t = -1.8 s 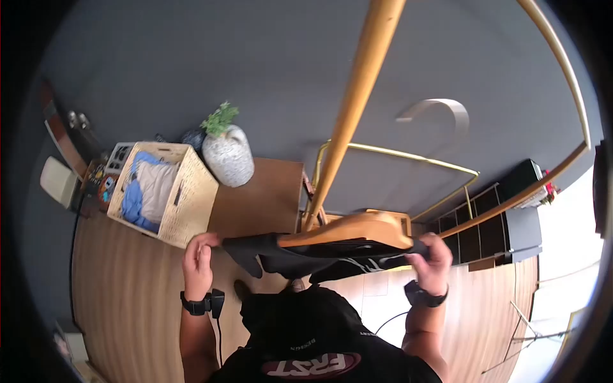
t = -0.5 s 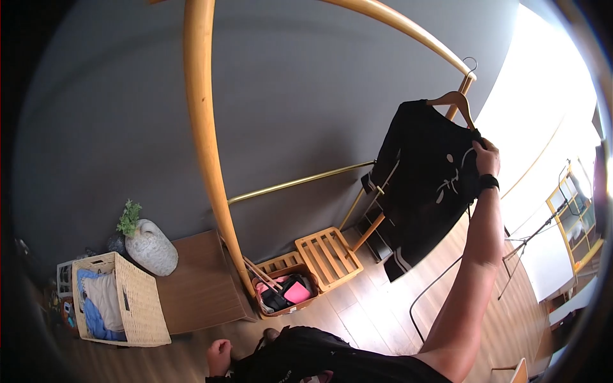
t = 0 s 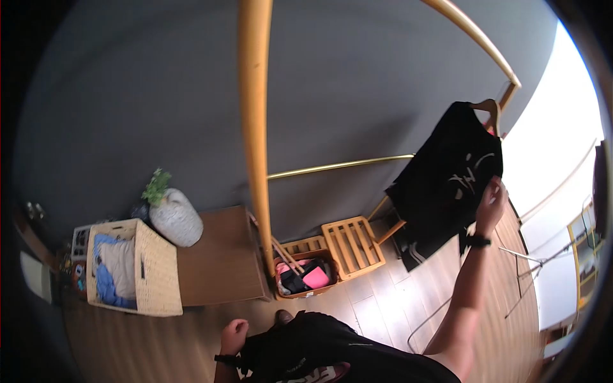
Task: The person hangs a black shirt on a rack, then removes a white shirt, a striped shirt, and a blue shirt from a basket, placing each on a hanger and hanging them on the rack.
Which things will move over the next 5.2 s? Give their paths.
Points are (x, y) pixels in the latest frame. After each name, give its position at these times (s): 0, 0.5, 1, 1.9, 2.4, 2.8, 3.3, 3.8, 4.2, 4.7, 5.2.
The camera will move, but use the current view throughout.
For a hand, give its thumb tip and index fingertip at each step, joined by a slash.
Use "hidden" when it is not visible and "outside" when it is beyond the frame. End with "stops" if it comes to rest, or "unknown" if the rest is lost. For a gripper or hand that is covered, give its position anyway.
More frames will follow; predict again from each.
blue shirt: (103, 282) (103, 282) (103, 282) (101, 280) (105, 278) (90, 280) (100, 275) stops
left hand: (246, 325)/(245, 323) (239, 330)/(238, 328) (192, 325)/(192, 323) (113, 300)/(105, 293) (100, 281)/(98, 281) (80, 273)/(77, 269) (128, 294)/(125, 285) stops
right hand: (490, 186)/(494, 179) (340, 321)/(339, 321) (309, 306)/(309, 308) (308, 313)/(308, 315) (295, 331)/(294, 334) (302, 338)/(300, 340) (293, 332)/(292, 332) (300, 344)/(299, 347) (294, 339)/(292, 341) (293, 345)/(293, 348) (297, 348)/(297, 351)

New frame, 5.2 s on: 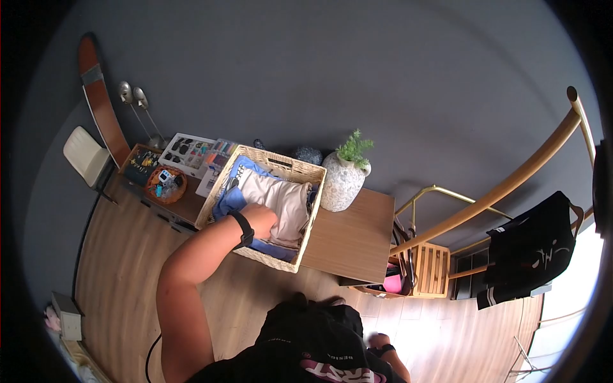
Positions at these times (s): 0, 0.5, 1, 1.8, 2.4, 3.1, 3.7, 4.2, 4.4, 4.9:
white shirt: (282, 202) (284, 200) (282, 198) (282, 192) (283, 193) (449, 246) (410, 282) (421, 298) (416, 298) (426, 289)
left hand: (265, 233)/(265, 229) (275, 232)/(275, 220) (294, 236)/(280, 216) (299, 210)/(287, 201) (254, 131)/(249, 134) unknown
right hand: (368, 338)/(368, 341) (368, 338)/(366, 342) (371, 337)/(372, 340) (373, 344)/(373, 346) (382, 335)/(383, 336) (396, 299)/(394, 296) (411, 307)/(413, 280) (399, 306)/(395, 296) (408, 296)/(403, 293) (441, 281)/(438, 278)

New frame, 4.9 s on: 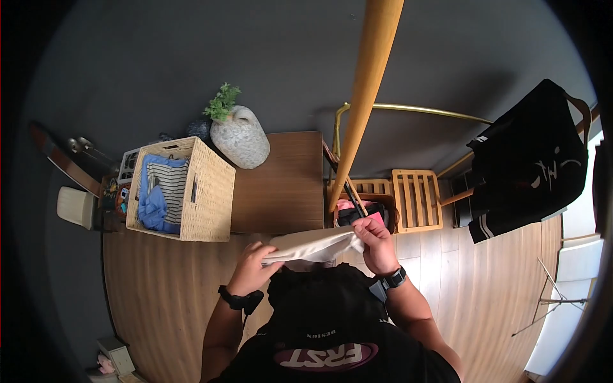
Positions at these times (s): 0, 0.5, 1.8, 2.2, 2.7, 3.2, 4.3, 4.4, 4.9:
white shirt: (314, 246) (309, 244) (299, 259) (304, 262) (328, 265) (274, 299) (232, 332) (234, 332) (247, 344)
left hand: (277, 259)/(273, 251) (269, 248)/(267, 253) (255, 255)/(261, 248) (290, 264)/(296, 258) (315, 290)/(320, 277) (262, 308)/(261, 299) (245, 349)/(244, 337) (246, 345)/(243, 331) (249, 347)/(251, 337)
right hand: (359, 228)/(354, 225) (345, 238)/(343, 209) (333, 279)/(328, 269) (325, 283)/(319, 262) (318, 293)/(314, 274) (279, 314)/(284, 315) (252, 344)/(253, 341) (249, 344)/(248, 341) (257, 346)/(248, 341)

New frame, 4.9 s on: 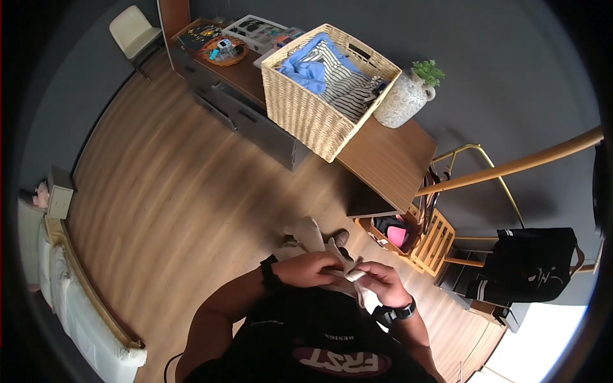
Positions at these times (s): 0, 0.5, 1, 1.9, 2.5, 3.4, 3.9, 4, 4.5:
white shirt: (340, 275) (374, 240) (342, 237) (343, 264) (382, 257) (387, 258) (390, 253) (396, 253) (431, 244)
left hand: (336, 280)/(343, 269) (320, 259)/(322, 252) (316, 235)/(322, 235) (337, 276)/(350, 247) (279, 259)/(275, 265) (283, 263)/(276, 256) (288, 261)/(281, 256) (288, 260)/(280, 254) (299, 259)/(284, 256)
right hand: (361, 280)/(353, 271) (443, 247)/(438, 235) (400, 249)/(397, 239) (351, 274)/(354, 269) (407, 274)/(406, 263) (415, 274)/(414, 265) (419, 271)/(418, 260) (424, 270)/(423, 260) (448, 256)/(445, 252)

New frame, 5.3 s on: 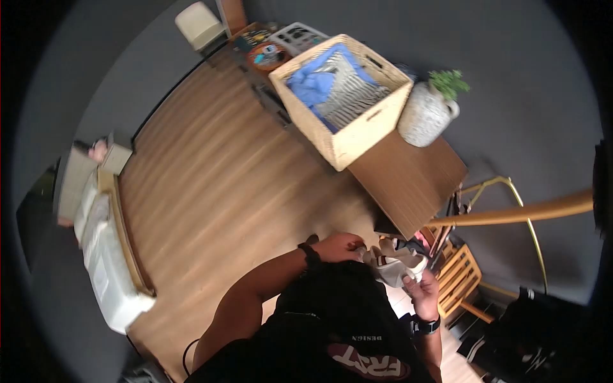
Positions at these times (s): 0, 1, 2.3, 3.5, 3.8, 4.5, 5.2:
white shirt: (395, 265) (343, 227) (319, 239) (386, 227) (392, 234) (362, 250) (374, 257)
left hand: (358, 257)/(362, 242) (324, 259)/(334, 250) (324, 238)/(327, 216) (364, 208)/(373, 200) (357, 205)/(358, 196) (349, 245)/(340, 245) (348, 247)/(342, 248)
right hand: (405, 280)/(405, 267) (373, 241)/(374, 217) (345, 245)/(345, 238) (422, 250)/(421, 240) (428, 255)/(428, 247) (429, 263)/(440, 261) (429, 251)/(434, 253)

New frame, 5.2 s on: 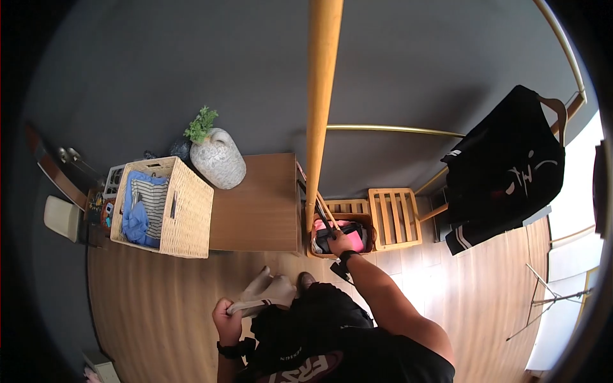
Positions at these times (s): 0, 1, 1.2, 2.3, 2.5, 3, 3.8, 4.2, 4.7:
white shirt: (263, 297) (261, 287) (252, 285) (246, 294) (249, 292) (242, 293) (262, 288) (252, 290) (254, 289)
black plastic hanger: (319, 208) (339, 250) (339, 241) (222, 267) (219, 263) (251, 278) (279, 286) (270, 293) (268, 291)
left hand: (238, 308)/(232, 313) (234, 294)/(227, 302) (222, 292)/(219, 300) (223, 277)/(228, 275) (232, 278)/(236, 277) (205, 283)/(212, 276) (232, 298)/(228, 302) (223, 293)/(223, 299) (226, 300)/(224, 304)
right hand: (325, 238)/(333, 233) (362, 277)/(364, 283) (370, 282)/(369, 282) (268, 277)/(258, 271) (271, 281)/(260, 277) (283, 278)/(276, 274) (315, 269)/(306, 265) (301, 289)/(299, 282) (310, 278)/(307, 274)

